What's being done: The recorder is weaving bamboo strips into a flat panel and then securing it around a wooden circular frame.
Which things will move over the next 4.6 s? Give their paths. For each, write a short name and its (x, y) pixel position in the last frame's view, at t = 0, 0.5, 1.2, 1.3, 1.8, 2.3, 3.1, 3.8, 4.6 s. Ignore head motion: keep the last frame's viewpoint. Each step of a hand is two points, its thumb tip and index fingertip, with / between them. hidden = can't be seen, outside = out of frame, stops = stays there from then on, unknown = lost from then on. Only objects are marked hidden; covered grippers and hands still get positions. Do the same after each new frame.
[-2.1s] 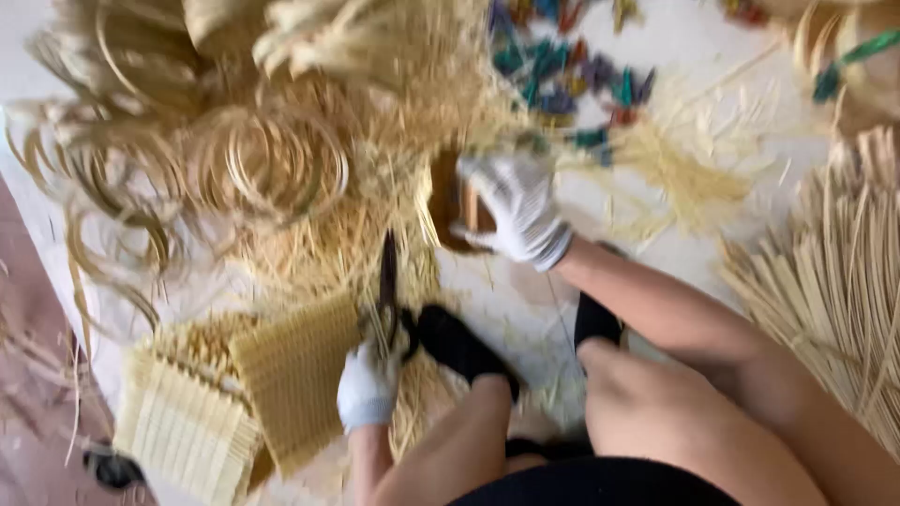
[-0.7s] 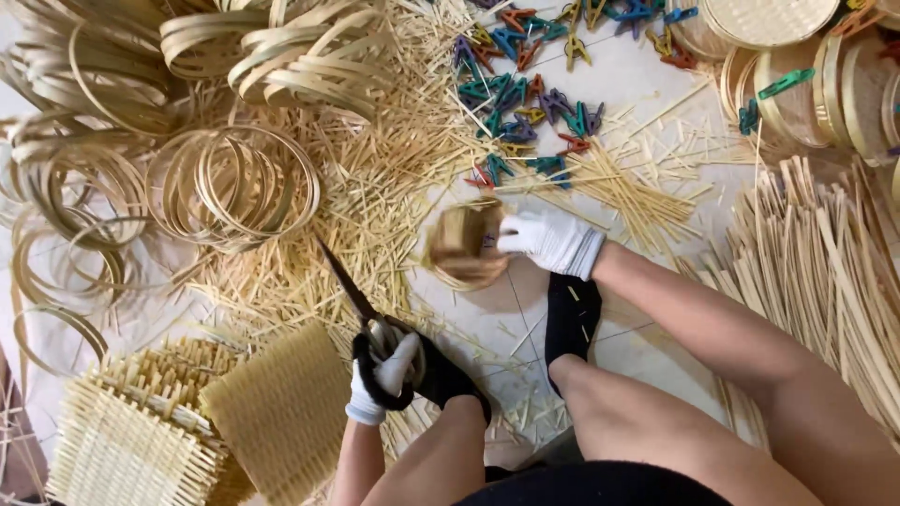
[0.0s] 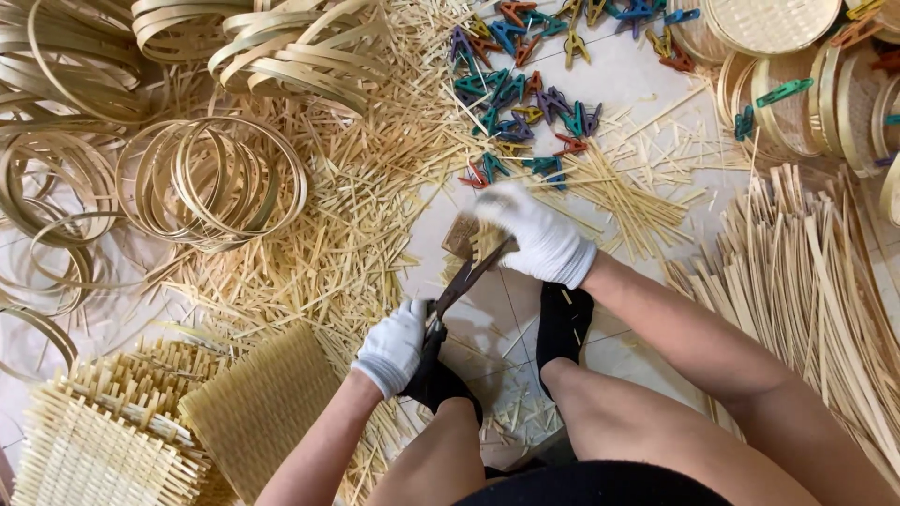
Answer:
black-handled scissors: (442, 305) (451, 311) (453, 305) (455, 305) (449, 320) (447, 319) (445, 326) (449, 331) (453, 326)
round woven bamboo panel: (461, 263) (483, 248) (489, 244) (489, 242) (487, 240) (489, 244) (487, 243) (494, 246) (498, 242)
left hand: (436, 328)/(423, 302) (443, 334)/(433, 329) (446, 331)/(437, 308) (451, 331)/(439, 312) (438, 359)/(434, 341) (428, 358)/(426, 345) (437, 359)/(423, 350) (427, 371)/(424, 360) (433, 365)/(426, 358)
right hand: (497, 261)/(467, 214) (498, 259)/(487, 214) (496, 261)/(489, 215) (498, 257)/(491, 214) (495, 257)/(497, 176) (505, 258)/(485, 216) (493, 262)/(484, 204) (497, 259)/(496, 176) (501, 254)/(498, 211)

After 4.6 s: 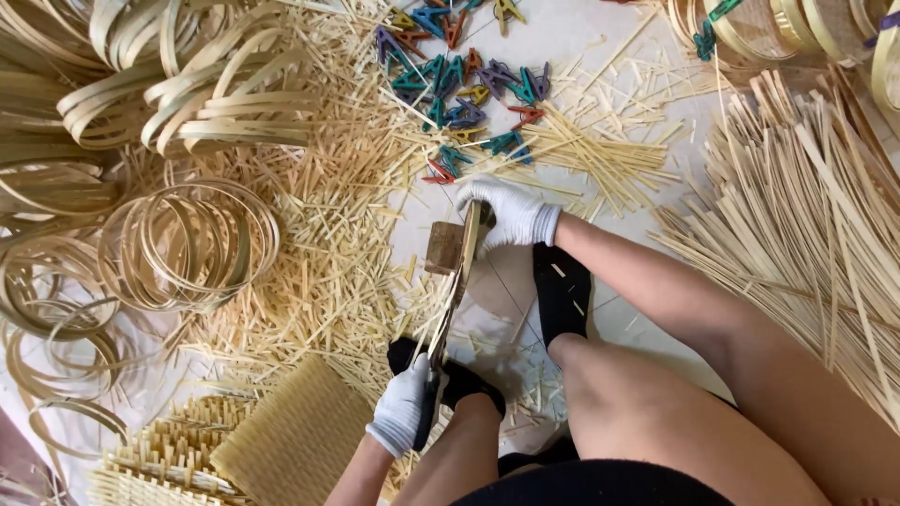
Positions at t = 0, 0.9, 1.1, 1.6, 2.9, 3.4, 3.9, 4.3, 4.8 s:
black-handled scissors: (440, 340) (416, 336) (415, 385) (358, 331) stops
round wooden template with block handle: (456, 245) (460, 245) (480, 233) (458, 256) (463, 278) (320, 298) (311, 315) stops
round woven bamboo panel: (472, 246) (476, 252) (499, 243) (466, 292) hidden (468, 280) stops
left hand: (440, 376)/(433, 370) (435, 362)/(422, 359) (420, 403)/(407, 397) (358, 352)/(332, 364) (470, 307)/(483, 269) (344, 305)/(281, 291) (428, 279)/(423, 279) (425, 269)/(421, 263) (425, 266)/(422, 262)
right hand: (479, 256)/(465, 215) (481, 267)/(471, 220) (508, 246)/(492, 198) (481, 243)/(462, 202) (461, 233)/(462, 229) (470, 239)/(471, 236) (499, 233)/(496, 226) (774, 196)/(822, 177) (785, 213)/(807, 192)

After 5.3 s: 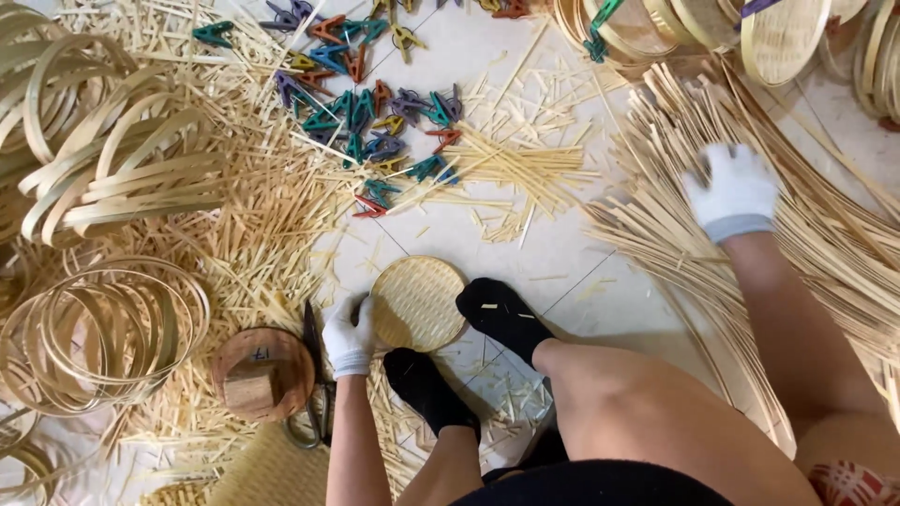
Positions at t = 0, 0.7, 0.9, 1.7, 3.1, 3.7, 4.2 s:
round woven bamboo panel: (418, 302) (414, 305) (415, 305) (416, 305) (424, 307) (417, 307) (421, 278)
thin bamboo rim strip: hidden (384, 270) (384, 271) (386, 271) (420, 262) (416, 258) (391, 186)
teal clothespin: (426, 167) (426, 167) (426, 167) (426, 167) hidden (393, 266) (386, 306)
left hand: (369, 300)/(364, 294) (365, 303)/(361, 300) (367, 305)/(362, 300) (376, 296)/(366, 283) (382, 280)/(376, 282) (381, 280)/(373, 281) (351, 303)/(356, 297)
right hand: (684, 174)/(704, 165) (402, 263)/(400, 258) (404, 258)/(402, 256) (401, 261)/(399, 259) (409, 174)/(415, 166) (387, 277)/(384, 258) (375, 256)/(380, 256)

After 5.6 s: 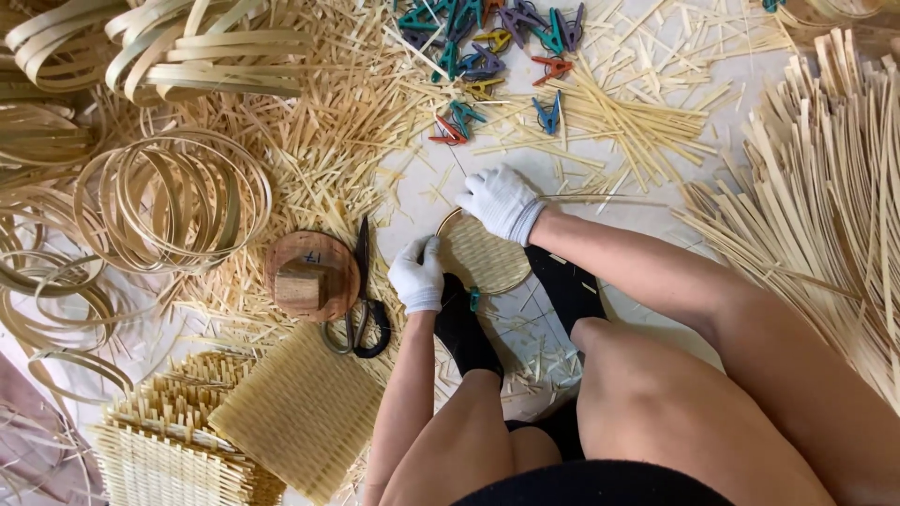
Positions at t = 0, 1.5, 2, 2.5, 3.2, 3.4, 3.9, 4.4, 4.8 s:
thin bamboo rim strip: (562, 198) (467, 206) (446, 195) (447, 209) (449, 201) (445, 217) (486, 296) stops
teal clothespin: (474, 298) (518, 290) hidden hidden hidden hidden hidden hidden (489, 213)
left hand: (434, 239)/(430, 238) (442, 219)/(436, 219) (429, 237)/(421, 232) (439, 264)/(424, 217) (434, 231)/(431, 220) (433, 245)/(426, 244) (432, 262)/(434, 218) (439, 238)/(441, 219) (438, 238)/(440, 217)
right hand: (468, 210)/(469, 201) (491, 210)/(492, 201) (461, 184)/(473, 177) (469, 202)/(470, 198) (471, 193)/(475, 192) (460, 200)/(463, 200) (459, 212)/(461, 208) (458, 206)/(461, 210) (488, 224)/(492, 199)

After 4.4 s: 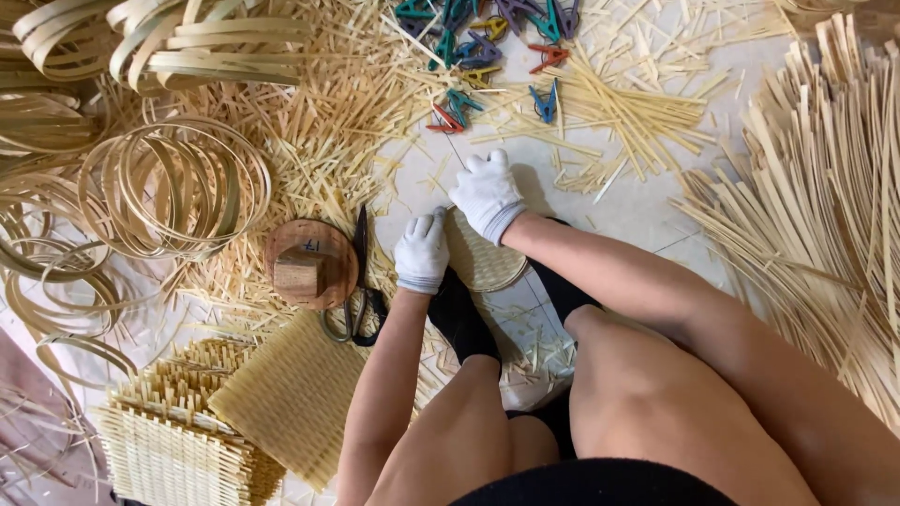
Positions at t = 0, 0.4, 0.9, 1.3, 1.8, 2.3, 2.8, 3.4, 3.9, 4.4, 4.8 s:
round woven bamboo panel: (484, 247) (485, 243) (481, 243) (482, 243) (520, 96) hidden hidden hidden hidden hidden hidden
thin bamboo rim strip: (491, 290) (491, 288) (488, 287) (491, 288) (509, 162) hidden hidden hidden hidden hidden hidden
teal clothespin: hidden (490, 202) (460, 197) (464, 202) hidden hidden hidden hidden hidden hidden hidden
stack of square woven bamboo panels: (291, 398) (291, 398) (291, 398) (291, 398) (291, 398) (291, 398) (291, 398) (304, 393) (270, 334) (392, 249) (388, 242)
left hand: (439, 228)/(442, 209) (439, 228)/(441, 206) (433, 217)/(434, 203) (443, 212)/(443, 205) (387, 237)/(389, 223) (402, 252)/(405, 239) (349, 260)/(343, 247) (269, 380)/(247, 375) (258, 335)/(221, 304) (406, 258)/(376, 188) (376, 233)/(370, 177)
right hand: (458, 195)/(462, 200) (489, 213)/(492, 188) (474, 196)/(463, 186) (470, 198)/(465, 199) (529, 22)/(547, 24) outside (510, 288)/(502, 289) (496, 278)/(491, 285) (454, 291)/(437, 275) (399, 250)/(414, 186) (390, 277)/(390, 184)

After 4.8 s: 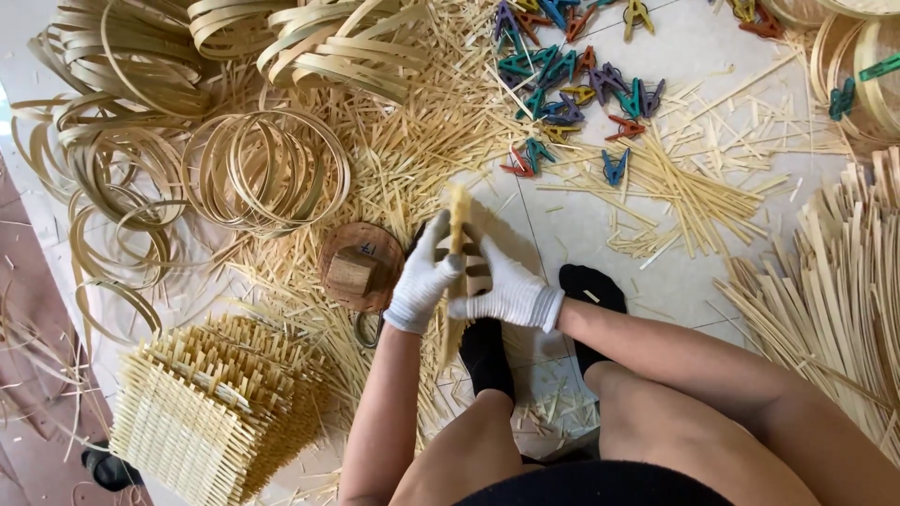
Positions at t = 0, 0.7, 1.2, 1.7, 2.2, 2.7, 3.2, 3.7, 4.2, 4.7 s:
round wooden template with block handle: (360, 266) (360, 266) (360, 266) (360, 266) (371, 256) (507, 268) (514, 262) stops
stack of square woven bamboo panels: (454, 274) (428, 267) (286, 348) (286, 366) stops
single square woven bamboo panel: hidden (471, 271) (517, 236) (498, 244) (524, 284) (507, 264) stops
left hand: (455, 264)/(444, 211) (417, 241)/(415, 213) (254, 355)/(250, 352) (314, 329)/(284, 312) (386, 265)/(339, 239) (514, 295)/(495, 240) (521, 288)/(497, 230) stops
right hand: (450, 307)/(463, 222) (477, 301)/(468, 234) (579, 254)/(555, 222) (580, 260)/(558, 232) (577, 269)/(561, 259) (555, 259)/(554, 255) stops

